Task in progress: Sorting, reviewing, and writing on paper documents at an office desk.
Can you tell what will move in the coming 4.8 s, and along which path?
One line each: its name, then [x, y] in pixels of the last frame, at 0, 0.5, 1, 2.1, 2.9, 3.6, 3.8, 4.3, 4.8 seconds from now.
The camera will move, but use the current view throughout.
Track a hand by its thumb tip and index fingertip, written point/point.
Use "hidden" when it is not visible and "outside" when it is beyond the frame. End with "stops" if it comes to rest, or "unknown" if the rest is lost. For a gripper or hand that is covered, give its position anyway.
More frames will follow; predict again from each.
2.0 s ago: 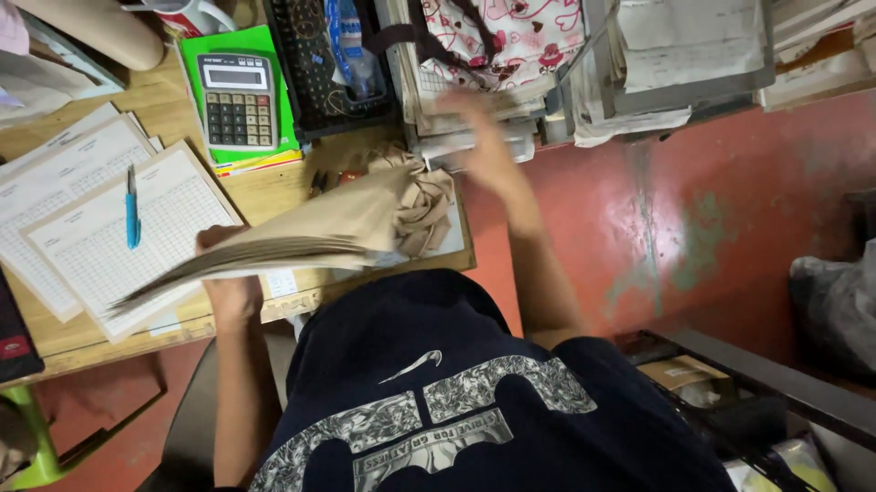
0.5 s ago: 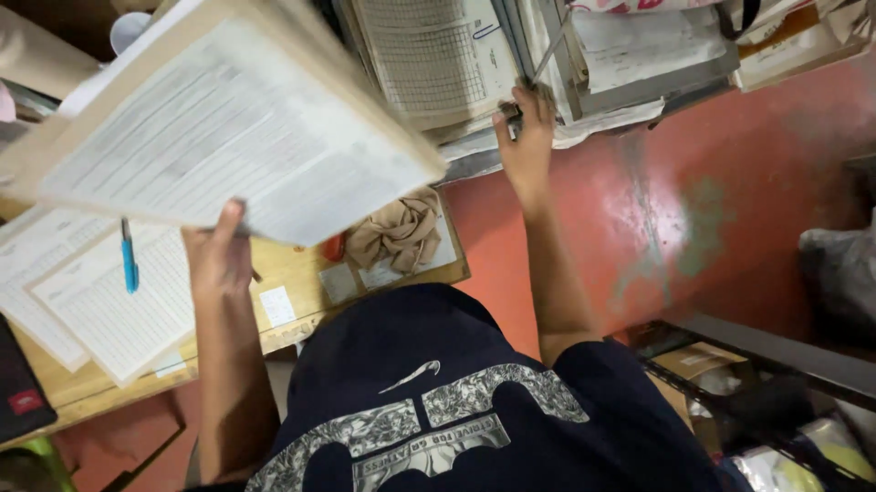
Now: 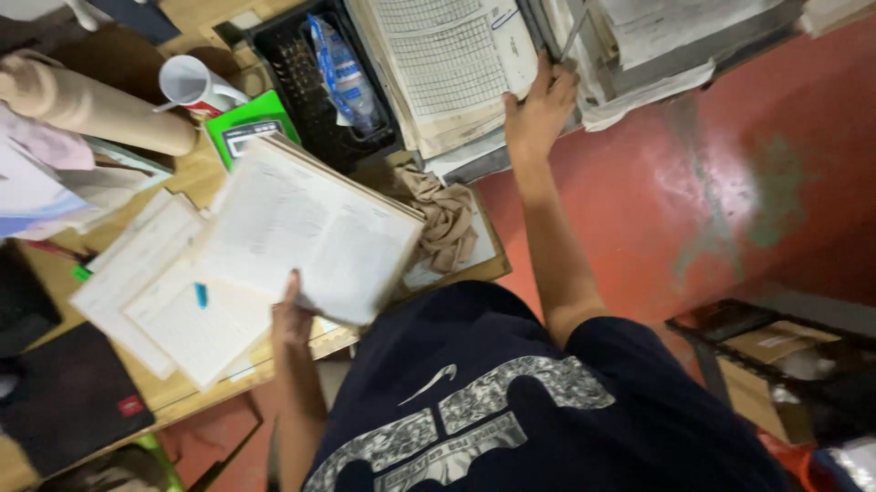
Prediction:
thick stack of tan-edged forms: [312, 230] [330, 244] [330, 244] [330, 244] [330, 244] [330, 244] [330, 244] [330, 244] [334, 237]
paper-clipped bundle of forms: [452, 57] [447, 62] [426, 121] [432, 130] [450, 133] [453, 139] [460, 141] [459, 129] [459, 127]
left hand: [293, 273]/[304, 272] [330, 242]/[277, 234] [467, 233]/[450, 176] [475, 139]/[482, 127] [487, 213]/[498, 198] [503, 144]/[505, 145] [398, 111]/[403, 99] [369, 137]/[359, 117] [300, 250]/[254, 255]
right hand: [502, 92]/[544, 54] [509, 111]/[543, 88] [511, 176]/[505, 167] [505, 169]/[498, 151] [550, 156]/[517, 162] [516, 173]/[505, 171] [547, 167]/[510, 180] [526, 175]/[521, 164] [517, 177]/[523, 164]

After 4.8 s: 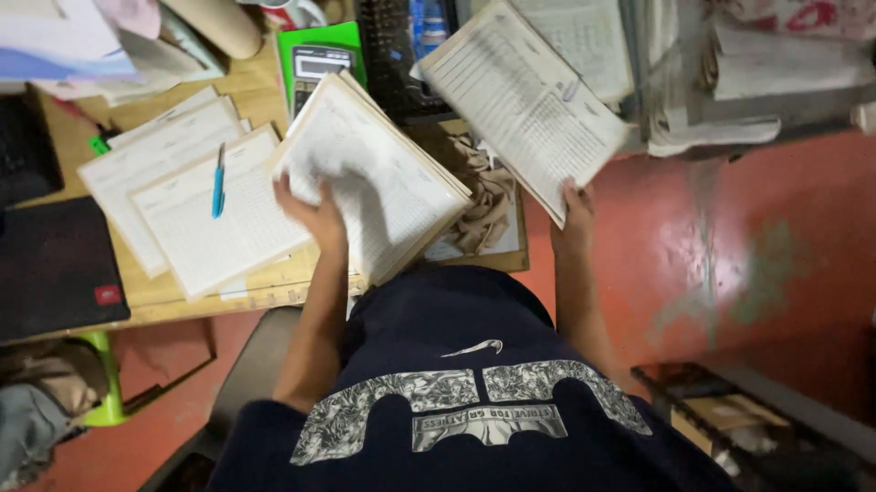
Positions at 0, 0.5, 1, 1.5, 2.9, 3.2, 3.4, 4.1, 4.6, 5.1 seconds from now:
thick stack of tan-edged forms: [370, 178] [367, 173] [350, 170] [406, 233] [476, 44] stops
paper-clipped bundle of forms: [524, 107] [562, 55] outside outside outside outside outside outside outside hidden
blue pen: [219, 183] [219, 183] [219, 183] [219, 183] [219, 183] [219, 183] [219, 183] [260, 214] [245, 224] [239, 221]
pink heart-patterned bag: [801, 16] [801, 16] [801, 16] [801, 16] outside [714, 26] [714, 26] hidden hidden hidden
left hand: [330, 181]/[285, 171] [323, 210]/[303, 217] [322, 211]/[310, 202] [363, 252]/[349, 226] [432, 174]/[428, 174] [286, 230]/[269, 221] [241, 210]/[203, 199] [171, 230]/[142, 205] [157, 214]/[129, 184] [132, 191]/[134, 184]
right hand: [568, 169]/[575, 160] [557, 129]/[559, 132] [439, 204]/[473, 142] [450, 192]/[454, 182] outside [571, 85]/[568, 71] [388, 195]/[372, 185] [239, 204]/[248, 200] [245, 227]/[230, 201] [230, 220]/[214, 208]

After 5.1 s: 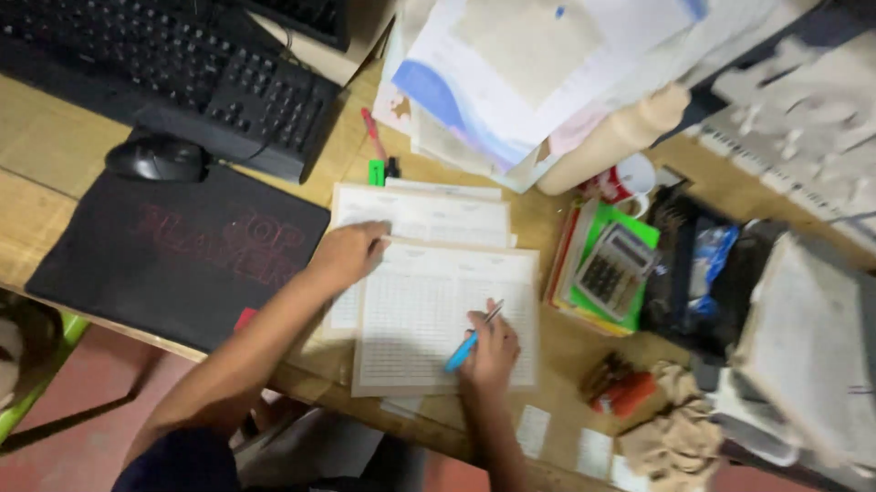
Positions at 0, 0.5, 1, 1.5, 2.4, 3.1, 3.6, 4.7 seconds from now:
blue pen: [472, 339] [510, 370] [495, 385] [503, 323] [536, 287] [538, 299] [442, 259] [459, 260]
tan-edged grid form sheet: [446, 317] [444, 326] [447, 335] [449, 329] [440, 325] stops
right hand: [470, 336]/[469, 317] [505, 359]/[508, 343] [489, 362]/[493, 344] [475, 300]/[487, 291] [518, 258]/[511, 260] [522, 261]/[514, 269] [398, 240]/[404, 252] [412, 234]/[421, 254]

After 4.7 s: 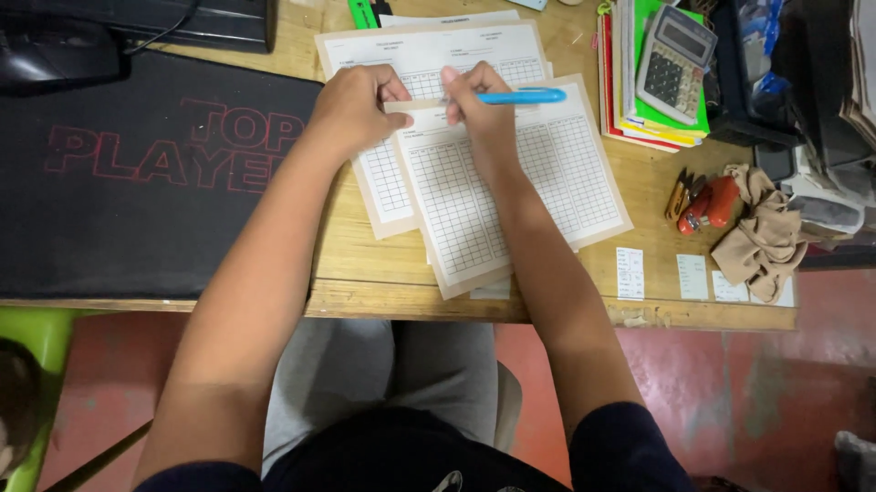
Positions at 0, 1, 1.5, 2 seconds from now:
blue pen: [509, 97] [491, 96] [481, 92] [486, 103]
right hand: [446, 72]/[464, 98] [424, 86]/[454, 111] [419, 94]/[450, 114] [424, 88]/[439, 107]

